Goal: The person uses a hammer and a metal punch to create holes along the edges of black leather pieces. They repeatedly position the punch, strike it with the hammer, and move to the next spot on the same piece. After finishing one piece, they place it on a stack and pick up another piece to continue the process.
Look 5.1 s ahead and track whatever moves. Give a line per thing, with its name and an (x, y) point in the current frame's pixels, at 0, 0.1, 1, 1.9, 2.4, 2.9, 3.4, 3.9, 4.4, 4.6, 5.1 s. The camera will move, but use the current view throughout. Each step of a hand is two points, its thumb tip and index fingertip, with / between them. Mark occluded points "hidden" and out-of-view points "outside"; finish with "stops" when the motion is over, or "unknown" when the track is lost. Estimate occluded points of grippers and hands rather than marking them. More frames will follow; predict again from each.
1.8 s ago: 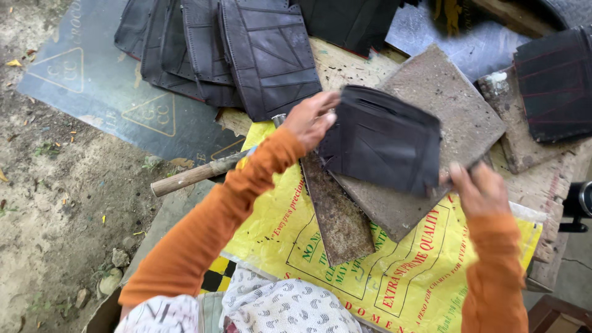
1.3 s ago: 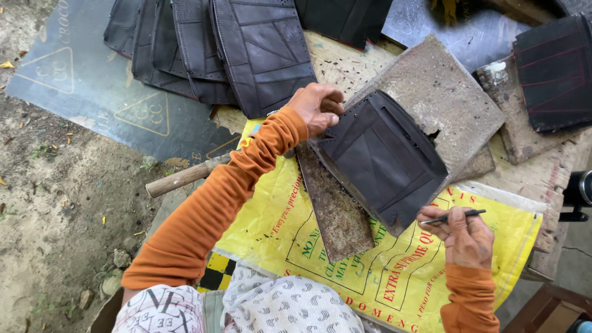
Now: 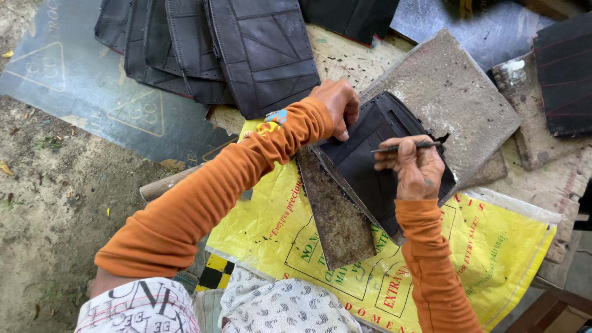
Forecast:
ball-peen hammer with wooden handle: (192, 176) (192, 176) (192, 176) (261, 143) (287, 144) (316, 141) (309, 123) (282, 138) (276, 137) stops
thin metal hole punch: (405, 147) (396, 153) (348, 145) (339, 143) (343, 137) (337, 147) (341, 143) stops
left hand: (343, 135)/(350, 121) (344, 134)/(352, 122) (342, 108)/(341, 90) (276, 155)/(256, 147) (312, 152)/(286, 139) (329, 156)/(300, 142) (337, 130)/(320, 99) (295, 149)/(268, 141) (288, 146)/(262, 138) stops
right hand: (407, 141)/(400, 144) (396, 148)/(391, 150) (340, 141)/(342, 145) (326, 139)/(334, 143) (332, 135)/(335, 140) (327, 141)/(328, 139) (328, 139)/(330, 133) (336, 138)/(342, 141) stops

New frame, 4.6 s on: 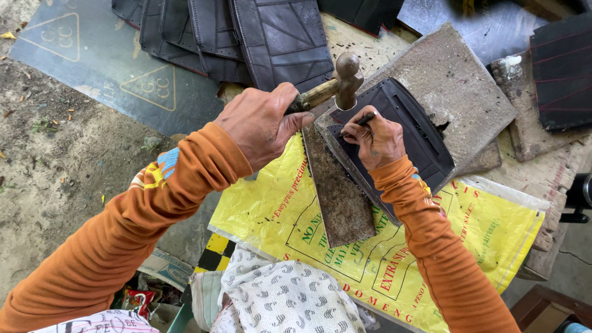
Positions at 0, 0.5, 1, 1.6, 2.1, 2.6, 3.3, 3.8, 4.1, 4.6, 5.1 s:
ball-peen hammer with wooden handle: (305, 101) (307, 103) (316, 107) (340, 94) (335, 118) (327, 127) (296, 137) (266, 113) (269, 117) (314, 117) (344, 121)
thin metal hole punch: (358, 123) (358, 124) (356, 125) (354, 127) (352, 127) (356, 130) (366, 138) (366, 134) (366, 135) (361, 136) (360, 135)
left hand: (310, 117)/(283, 111) (313, 118)/(286, 111) (320, 122)/(293, 112) (342, 118)/(318, 108) (346, 126)/(321, 110) (329, 143)/(311, 124) (298, 148)/(281, 140) (276, 126)/(258, 123) (278, 131)/(262, 127) (326, 132)/(303, 125) (343, 145)/(320, 132)
right hand: (351, 121)/(353, 126) (349, 122)/(352, 127) (352, 121)/(351, 128) (343, 123)/(348, 127) (342, 127)/(347, 126) (348, 128)/(350, 125) (361, 135)/(362, 139) (358, 131)/(359, 136) (357, 130)/(358, 136) (349, 132)/(357, 137) (351, 133)/(355, 132)

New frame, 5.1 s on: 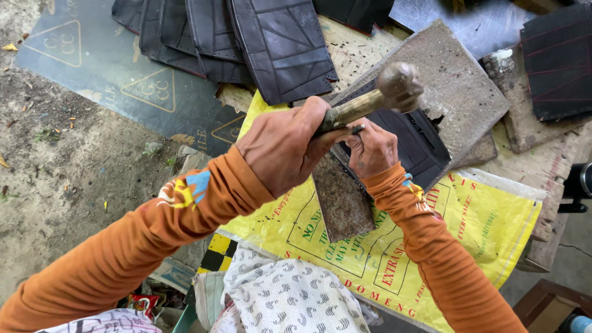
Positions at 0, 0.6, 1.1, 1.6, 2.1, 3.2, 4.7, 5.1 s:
ball-peen hammer with wooden handle: (337, 116) (335, 128) (291, 126) (320, 106) (303, 83) (325, 111) (331, 122) (353, 95)
thin metal hole punch: (355, 130) (353, 134) (369, 117) (386, 117) (356, 123) (346, 124) (351, 132) (353, 126)
black leather piece with zipper slot: (398, 137) (398, 137) (398, 137) (373, 129) stops
left hand: (337, 140)/(314, 127) (347, 139)/(324, 124) (292, 142)/(270, 135) (306, 116)/(297, 114) (305, 97)/(288, 98) (333, 119)/(306, 114) (328, 135)/(304, 128) (368, 117)/(340, 90)
right hand: (346, 129)/(350, 127) (346, 130)/(351, 129) (367, 109)/(366, 115) (379, 108)/(376, 111) (349, 119)/(348, 123) (334, 120)/(339, 122) (340, 124)/(343, 123) (342, 124)/(345, 121)

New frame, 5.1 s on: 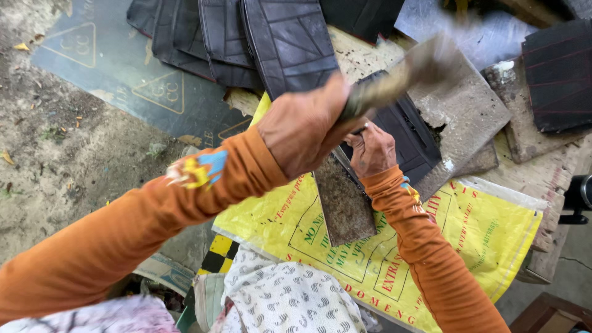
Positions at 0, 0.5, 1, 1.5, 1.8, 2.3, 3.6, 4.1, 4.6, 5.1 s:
ball-peen hammer with wooden handle: (361, 99) (310, 131) (314, 111) (302, 112) (339, 118) (368, 81) (348, 113) (380, 85) (313, 122) (316, 84)
thin metal hole punch: (357, 130) (380, 120) (364, 138) stops
black leather piece with zipper slot: (387, 131) (387, 131) (387, 131) (387, 131) (387, 131) (387, 131) (387, 131) (387, 131) (387, 131) (376, 124)
left hand: (375, 120)/(348, 94) (303, 144)/(293, 135) (317, 123)/(297, 118) (306, 125)/(284, 118) (339, 140)/(318, 129) (378, 116)/(350, 98) (351, 132)/(328, 118) (383, 110)/(357, 95) (322, 138)/(301, 124) (332, 105)/(315, 91)
right hand: (346, 129)/(350, 126) (378, 116)/(375, 120) (358, 135)/(359, 140) (353, 134)/(356, 138) (350, 133)/(354, 138) (349, 136)/(352, 127) (349, 138)/(358, 142) (349, 136)/(357, 139) (355, 136)/(360, 137) (351, 133)/(353, 138)

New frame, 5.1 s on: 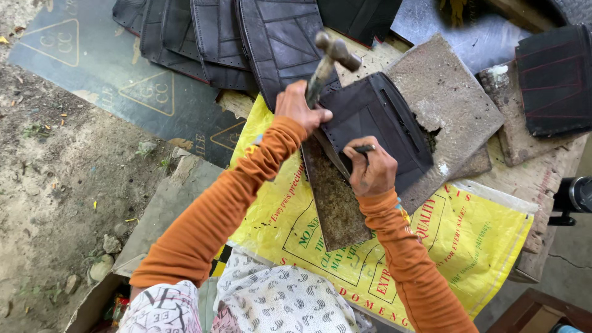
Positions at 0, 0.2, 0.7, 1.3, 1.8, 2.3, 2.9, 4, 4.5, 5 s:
ball-peen hammer with wooden handle: (313, 91) (301, 75) (315, 101) (320, 95) (292, 97) (365, 58) (324, 115) (328, 141) (312, 124) (327, 124)
thin metal hole punch: (359, 150) (347, 131) (365, 123) (359, 136) (355, 136) (351, 135) (361, 137) (355, 149) (359, 141) (355, 145)
black leather piece with zipper slot: (373, 132) (365, 117) (362, 116) (368, 117) (369, 122) stops
left hand: (329, 112)/(312, 98) (320, 101)/(300, 84) (331, 133)/(312, 100) (333, 107)/(312, 93) (309, 109)/(282, 106) (369, 91)/(347, 84) (328, 133)/(306, 121) (334, 156)/(310, 142) (318, 139)/(298, 127) (333, 140)/(307, 126)
right hand: (348, 142)/(350, 147) (337, 127)/(343, 133) (366, 118)/(365, 122) (353, 130)/(352, 136) (347, 131)/(350, 138) (340, 133)/(347, 139) (353, 133)/(356, 139) (344, 140)/(348, 137) (351, 138)/(355, 144) (346, 141)/(350, 146)

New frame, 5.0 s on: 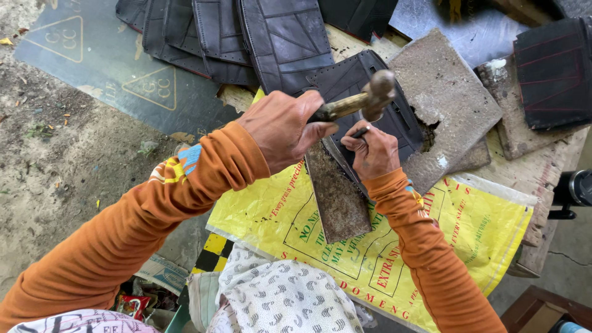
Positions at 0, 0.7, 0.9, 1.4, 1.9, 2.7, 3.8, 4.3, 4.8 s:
ball-peen hammer with wooden handle: (328, 112) (368, 96) (323, 117) (318, 99) (337, 97) (289, 96) (302, 122) (320, 115) (286, 110)
thin metal hole punch: (356, 135) (358, 137) (361, 134) (371, 118) (360, 130) (354, 125) (363, 124) (368, 128) (361, 131)
black leather piece with zipper slot: (367, 111) (367, 111) (367, 111) (361, 92) stops
left hand: (334, 127)/(308, 114) (383, 116)/(362, 99) (326, 135)/(308, 127) (332, 126)/(320, 105) (333, 120)/(330, 101) (305, 108)/(276, 109) (305, 137)/(283, 129) (314, 129)/(302, 119) (297, 120)/(274, 119)
right hand: (347, 132)/(351, 137) (348, 135)/(349, 134) (353, 135)/(358, 136) (367, 110)/(367, 115) (356, 125)/(355, 129) (345, 121)/(351, 129) (348, 123)/(355, 129) (360, 127)/(361, 132) (353, 127)/(354, 132)

